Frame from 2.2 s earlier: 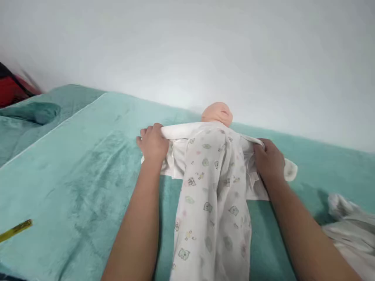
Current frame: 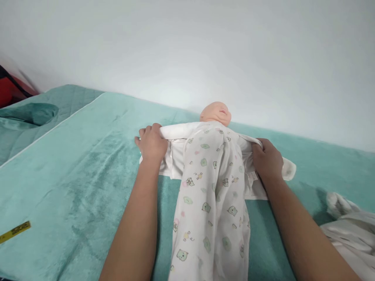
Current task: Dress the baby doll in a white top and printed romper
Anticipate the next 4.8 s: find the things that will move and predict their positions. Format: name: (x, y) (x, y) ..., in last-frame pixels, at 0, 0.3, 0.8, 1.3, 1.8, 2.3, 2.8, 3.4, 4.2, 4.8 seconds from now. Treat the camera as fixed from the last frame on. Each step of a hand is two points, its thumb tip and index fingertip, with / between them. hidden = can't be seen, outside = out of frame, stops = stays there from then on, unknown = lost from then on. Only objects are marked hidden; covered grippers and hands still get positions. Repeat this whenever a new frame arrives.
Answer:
baby doll: (214, 127) (214, 127) (204, 133) (193, 133) (202, 136) stops
green-printed baby pants: (211, 203) (211, 203) (211, 203) (211, 203) (211, 204) (210, 214) (211, 229) (209, 240) (206, 249) (208, 259)
white baby top with faint print: (254, 173) (251, 174) (251, 169) (256, 174) (263, 181) stops
left hand: (157, 140)/(163, 131) (195, 130)/(202, 118) (239, 144)/(240, 139) (237, 136)/(239, 133) (204, 133)/(199, 128) (209, 141)/(197, 150) (198, 180)/(193, 163) (197, 204)/(184, 186) (198, 232)/(182, 228) (202, 279)/(187, 257)
right hand: (256, 145)/(251, 143) (256, 146)/(252, 141) (267, 146)/(265, 138) unknown

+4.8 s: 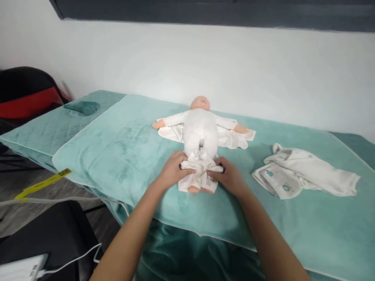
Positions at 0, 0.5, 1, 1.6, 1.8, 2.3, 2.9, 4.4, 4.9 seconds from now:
baby doll: (200, 130) (200, 130) (200, 130) (200, 130) (200, 130) (200, 130) (200, 130) (185, 116) (155, 111)
green-printed baby pants: (200, 172) (203, 172) (206, 178) (201, 191) (197, 208) (177, 172) hidden (157, 177) (157, 177)
left hand: (195, 171)/(188, 166) (191, 192)/(193, 162) (196, 185)/(195, 164) (191, 171)/(198, 174) (196, 218)/(181, 212) (164, 113)/(154, 102) unknown
right hand: (208, 173)/(217, 169) (209, 196)/(215, 168) (215, 187)/(218, 179) (221, 179)/(220, 174) (233, 218)/(221, 196) (178, 109)/(187, 117) (192, 106)/(194, 108) (183, 89)/(187, 97) (159, 94)/(162, 96)

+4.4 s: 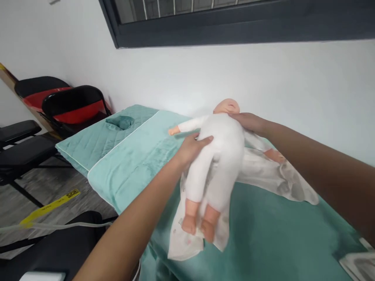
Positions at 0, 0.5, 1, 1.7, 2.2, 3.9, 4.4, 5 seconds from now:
baby doll: (221, 142) (184, 130) stops
green-printed baby pants: (190, 234) (190, 234) (203, 201) outside (307, 245) hidden hidden hidden
white baby top with faint print: (267, 173) (267, 173) (264, 172) (225, 228) (249, 257) hidden hidden hidden
left hand: (215, 137)/(211, 138) (174, 128)/(171, 128) (208, 175)/(206, 164) (343, 257)/(293, 166) outside/(282, 203) unknown
right hand: (227, 115)/(228, 122) (194, 116)/(197, 116) (239, 156)/(245, 158) unknown

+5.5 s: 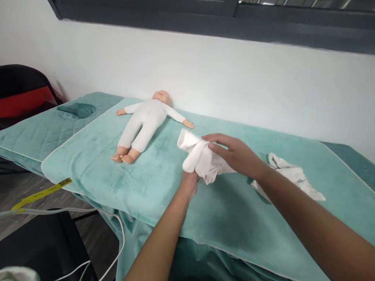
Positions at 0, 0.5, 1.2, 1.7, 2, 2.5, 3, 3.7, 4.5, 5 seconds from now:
white baby top with teal print: (205, 160) (205, 164) (205, 166) (205, 165) (204, 164) (218, 172) (205, 174) (231, 163) (204, 160) (205, 153)
left hand: (204, 163)/(204, 158) (193, 158)/(198, 155) (188, 158)/(195, 152) unknown
right hand: (214, 146)/(208, 146) (230, 172)/(224, 160) (256, 155)/(250, 159) (203, 183)/(204, 182) (198, 168)/(197, 168) (206, 145)/(201, 147) (232, 142)/(217, 129) (308, 144)/(283, 132) (211, 151)/(205, 147) (211, 145)/(216, 130)

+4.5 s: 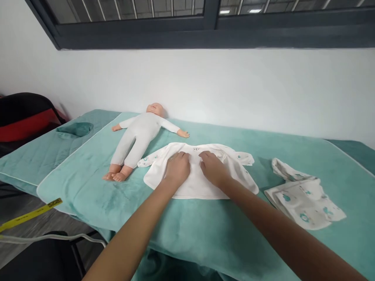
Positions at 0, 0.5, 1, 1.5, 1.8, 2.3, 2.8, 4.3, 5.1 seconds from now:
white baby top with teal print: (197, 172) (198, 162) (196, 167) (193, 166) (191, 167) (185, 170) (184, 170) (200, 168) (197, 168)
left hand: (186, 160)/(189, 158) (186, 152)/(188, 138) (188, 152)/(185, 144) (188, 151)/(183, 141) (188, 152)/(184, 144) (173, 153)/(176, 144) (146, 147)/(151, 145) (163, 159)/(166, 153) (162, 159)/(165, 153)
right hand: (205, 161)/(200, 156) (206, 154)/(209, 138) (202, 154)/(206, 145) (201, 153)/(206, 142) (199, 155)/(198, 148) (189, 160)/(191, 151) (189, 159)/(190, 151) (254, 147)/(257, 151) (224, 155)/(224, 153)

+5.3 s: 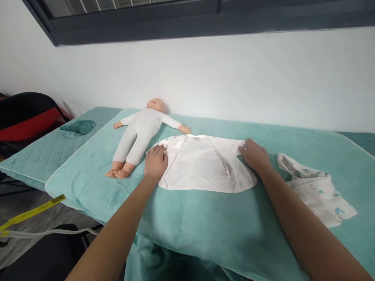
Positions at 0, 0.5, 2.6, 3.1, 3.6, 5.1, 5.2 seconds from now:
baby doll: (145, 125) (145, 125) (184, 131) (212, 151) (210, 158) (209, 152) (207, 155)
white baby top with teal print: (198, 164) (198, 165) (192, 165) (192, 165) (159, 164) (171, 166) (172, 165)
left hand: (164, 156)/(167, 149) (164, 155)/(167, 150) (159, 133)/(161, 128) (192, 157)/(192, 151) (188, 154)/(193, 152) (172, 147)/(174, 146) (170, 146)/(171, 145)
right hand: (240, 149)/(242, 145) (257, 145)/(259, 140) (174, 99)/(177, 107) (207, 127)/(211, 124) (172, 149)/(172, 143) (177, 138)/(177, 136) (195, 133)/(194, 134)

